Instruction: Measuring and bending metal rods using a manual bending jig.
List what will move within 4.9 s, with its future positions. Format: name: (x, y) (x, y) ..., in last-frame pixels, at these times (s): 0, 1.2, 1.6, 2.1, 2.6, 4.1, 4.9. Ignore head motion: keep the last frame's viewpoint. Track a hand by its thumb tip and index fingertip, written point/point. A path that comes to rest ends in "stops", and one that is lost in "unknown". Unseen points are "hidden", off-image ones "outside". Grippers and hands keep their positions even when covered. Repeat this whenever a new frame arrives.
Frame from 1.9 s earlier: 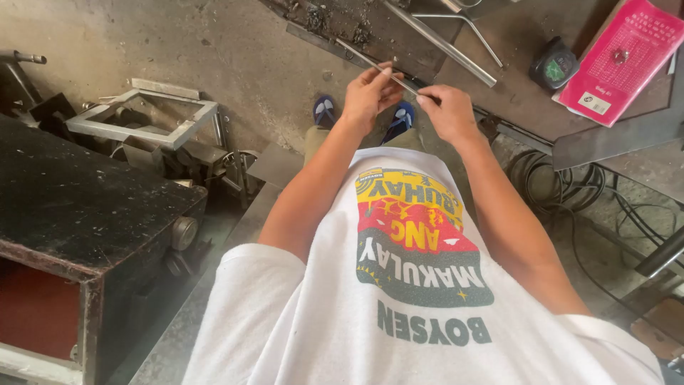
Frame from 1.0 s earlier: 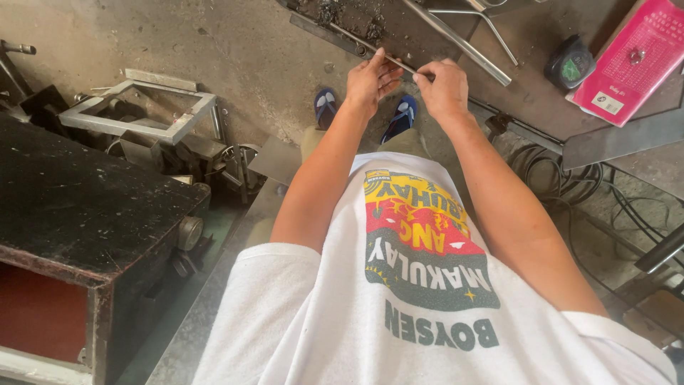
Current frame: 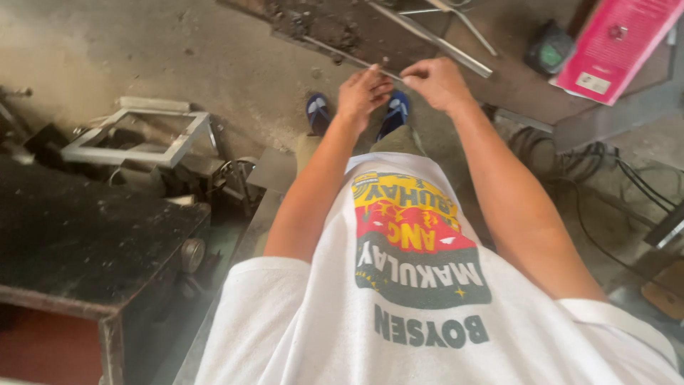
black and green tape measure: (549, 50) (373, 104) (436, 115) (479, 108) (426, 82) (427, 80) (422, 76)
left hand: (374, 67)/(380, 74) (364, 61)/(372, 65) (366, 60)/(373, 65) (367, 63)/(374, 66) (366, 64)/(372, 63) (363, 65)/(369, 61) (358, 61)/(366, 57)
right hand: (407, 82)/(406, 74) (366, 118)/(372, 87) (431, 130)/(433, 101) (467, 120)/(472, 100) (416, 91)/(420, 76) (419, 92)/(422, 78) (415, 87)/(418, 72)

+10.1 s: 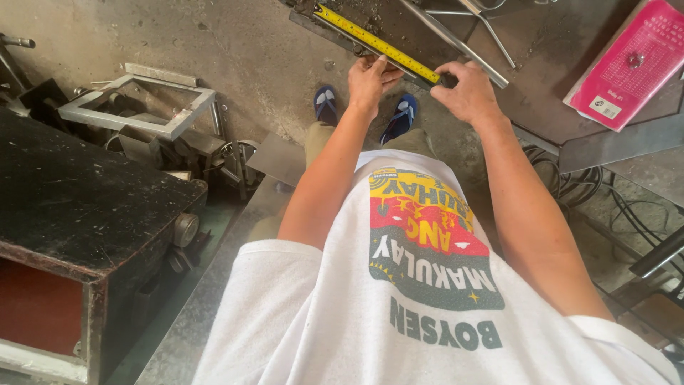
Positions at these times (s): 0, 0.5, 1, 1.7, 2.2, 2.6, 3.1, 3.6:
thin steel rod: (366, 46) (366, 46) (366, 47) (363, 48) (362, 48) (360, 38) (390, 40) (398, 37)
black and green tape measure: (447, 80) (446, 80) (448, 80) (574, 88) (575, 69) stops
steel bending lever with two pins: (450, 38) (450, 38) (450, 38) (450, 38) (442, 38) (431, 56) (433, 26) (435, 27)
left hand: (382, 55)/(385, 58) (382, 56)/(385, 58) (382, 55)/(387, 56) (380, 57)/(384, 60) (379, 57)/(382, 59) (380, 51)/(385, 52) (386, 36)/(392, 38) (392, 25)/(396, 31)
right hand: (436, 91)/(439, 73) (434, 93)/(438, 75) (437, 92)/(440, 73) (557, 95)/(587, 68) (473, 75)/(479, 63) (470, 70)/(482, 74) (477, 38)/(493, 33) (462, 43)/(496, 33)

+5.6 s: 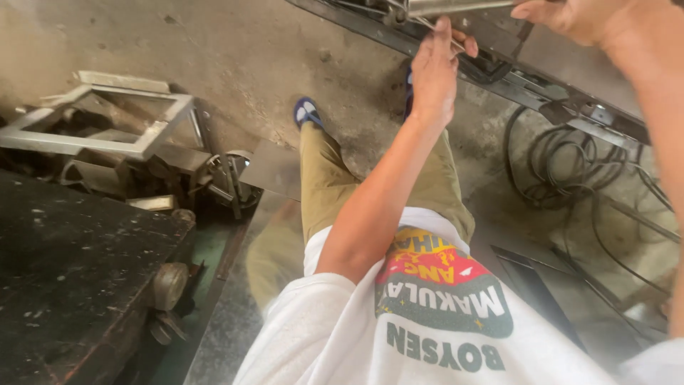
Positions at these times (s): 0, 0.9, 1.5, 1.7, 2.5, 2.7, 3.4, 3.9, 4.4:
thin steel rod: (415, 19) (405, 12) (409, 49) (408, 42) (416, 32) (381, 18) (415, 48) (426, 44) (422, 39)
steel bending lever with two pins: hidden (485, 37) (494, 47) (490, 57) (470, 50) (465, 48) (496, 43) (515, 36) (499, 43)
left hand: (442, 23)/(460, 38) (437, 23)/(458, 41) (454, 60)/(470, 74) (444, 58)/(464, 72) (425, 32)/(440, 52) (420, 35)/(441, 58) (453, 59)/(473, 75) (456, 52)/(474, 67) (456, 53)/(474, 68)

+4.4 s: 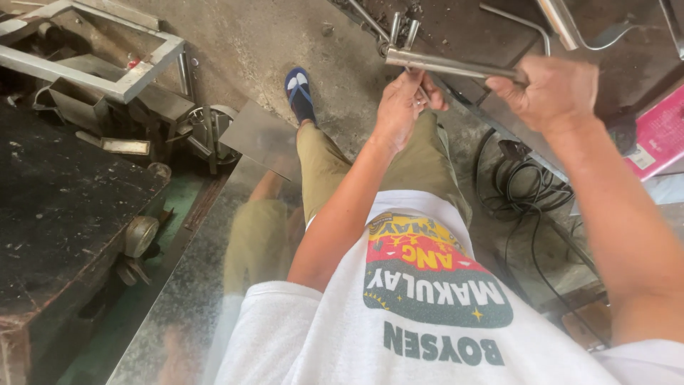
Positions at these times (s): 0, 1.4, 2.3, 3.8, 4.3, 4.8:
thin steel rod: (389, 41) (384, 36) (389, 20) (427, 21) (463, 26) (442, 29)
steel bending lever with two pins: (462, 68) (468, 59) (464, 74) (507, 77) (525, 38) (522, 50)
left hand: (417, 66)/(431, 88) (411, 59)/(428, 81) (418, 47)/(435, 64) (456, 65)/(469, 73) outside/(468, 39) outside
right hand: (501, 92)/(534, 93) (507, 80)/(541, 82) (474, 92)/(509, 111) (499, 100)/(532, 117) (512, 73)/(549, 91) (527, 51)/(556, 55)

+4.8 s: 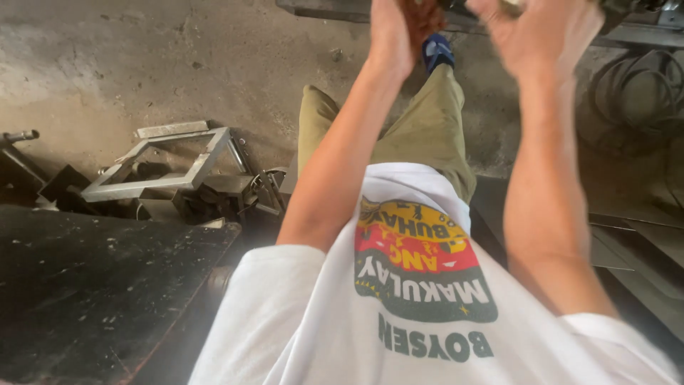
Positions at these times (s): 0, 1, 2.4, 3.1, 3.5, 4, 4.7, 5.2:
thin steel rod: (403, 33) (381, 50) (476, 11) outside (478, 20) (367, 21) (380, 34) (348, 35)
steel bending lever with two pins: (472, 18) (483, 36) outside outside outside outside outside outside
left hand: outside (407, 70)/(420, 64) (432, 30)/(437, 15) outside (428, 52)/(425, 48) (389, 59)/(399, 53) (339, 42)/(341, 22) (361, 42)/(371, 44)
right hand: (484, 13)/outside (501, 55)/(541, 60) (552, 29)/outside outside (560, 3)/outside outside (414, 58)/(414, 72) (362, 53)/(364, 63)

